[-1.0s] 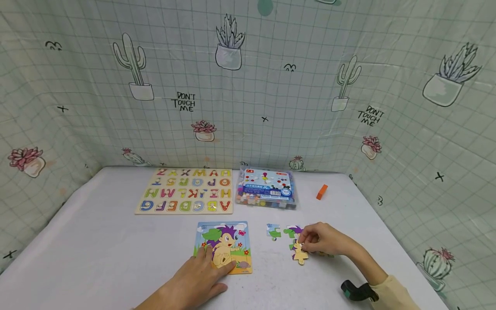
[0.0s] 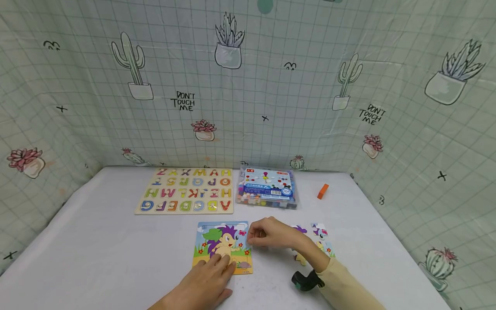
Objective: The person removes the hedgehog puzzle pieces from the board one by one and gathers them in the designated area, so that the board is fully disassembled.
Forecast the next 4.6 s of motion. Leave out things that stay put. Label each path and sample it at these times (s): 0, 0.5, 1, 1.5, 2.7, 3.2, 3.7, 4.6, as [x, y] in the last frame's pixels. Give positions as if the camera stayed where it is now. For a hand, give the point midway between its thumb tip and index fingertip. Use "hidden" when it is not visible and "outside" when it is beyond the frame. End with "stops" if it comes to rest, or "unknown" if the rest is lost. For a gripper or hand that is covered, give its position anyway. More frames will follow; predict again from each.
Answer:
puzzle piece with red flower and purple spines: [206, 247] [206, 247] [206, 247] [206, 247] [207, 246] [221, 246] [249, 248] [279, 251]
right hand: [252, 241] [229, 243] [213, 241] [209, 241] [209, 239] [222, 237] [249, 239] [279, 243]

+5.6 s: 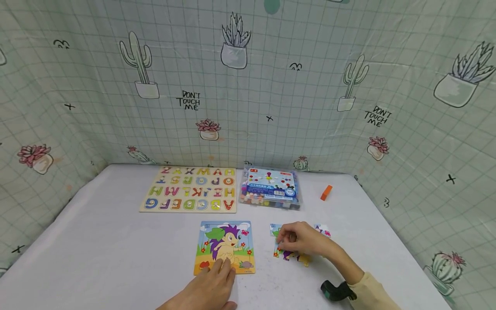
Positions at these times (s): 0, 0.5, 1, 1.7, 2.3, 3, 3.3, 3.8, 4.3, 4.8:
corner puzzle piece with gray rock: [245, 263] [245, 263] [245, 263] [245, 263] [245, 263] [243, 262] [242, 261] [241, 256] [258, 254] [329, 272]
right hand: [280, 243] [277, 245] [264, 248] [250, 260] [248, 263] [245, 258] [243, 255] [245, 252] [266, 244] [331, 261]

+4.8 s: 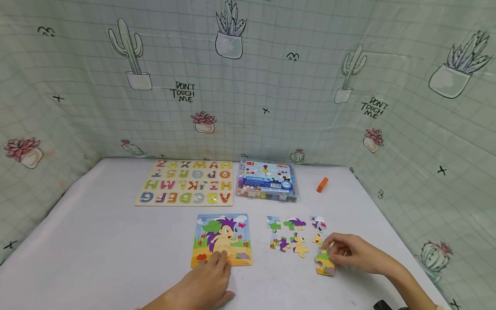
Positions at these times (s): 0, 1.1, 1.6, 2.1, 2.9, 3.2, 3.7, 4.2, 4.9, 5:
corner puzzle piece with gray rock: [325, 263] [333, 267] stops
left hand: [235, 279] [233, 277] [228, 277] stops
right hand: [327, 252] [331, 255] [286, 247] [243, 249] [227, 249] stops

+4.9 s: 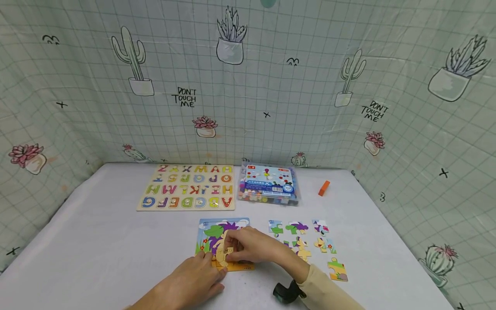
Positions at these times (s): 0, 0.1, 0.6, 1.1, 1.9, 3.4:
hedgehog belly puzzle piece: [223, 256] [224, 255] [242, 251] [276, 260] [290, 260] [291, 266]
right hand: [229, 252] [229, 252] [247, 244] [280, 251] [293, 253] [285, 251]

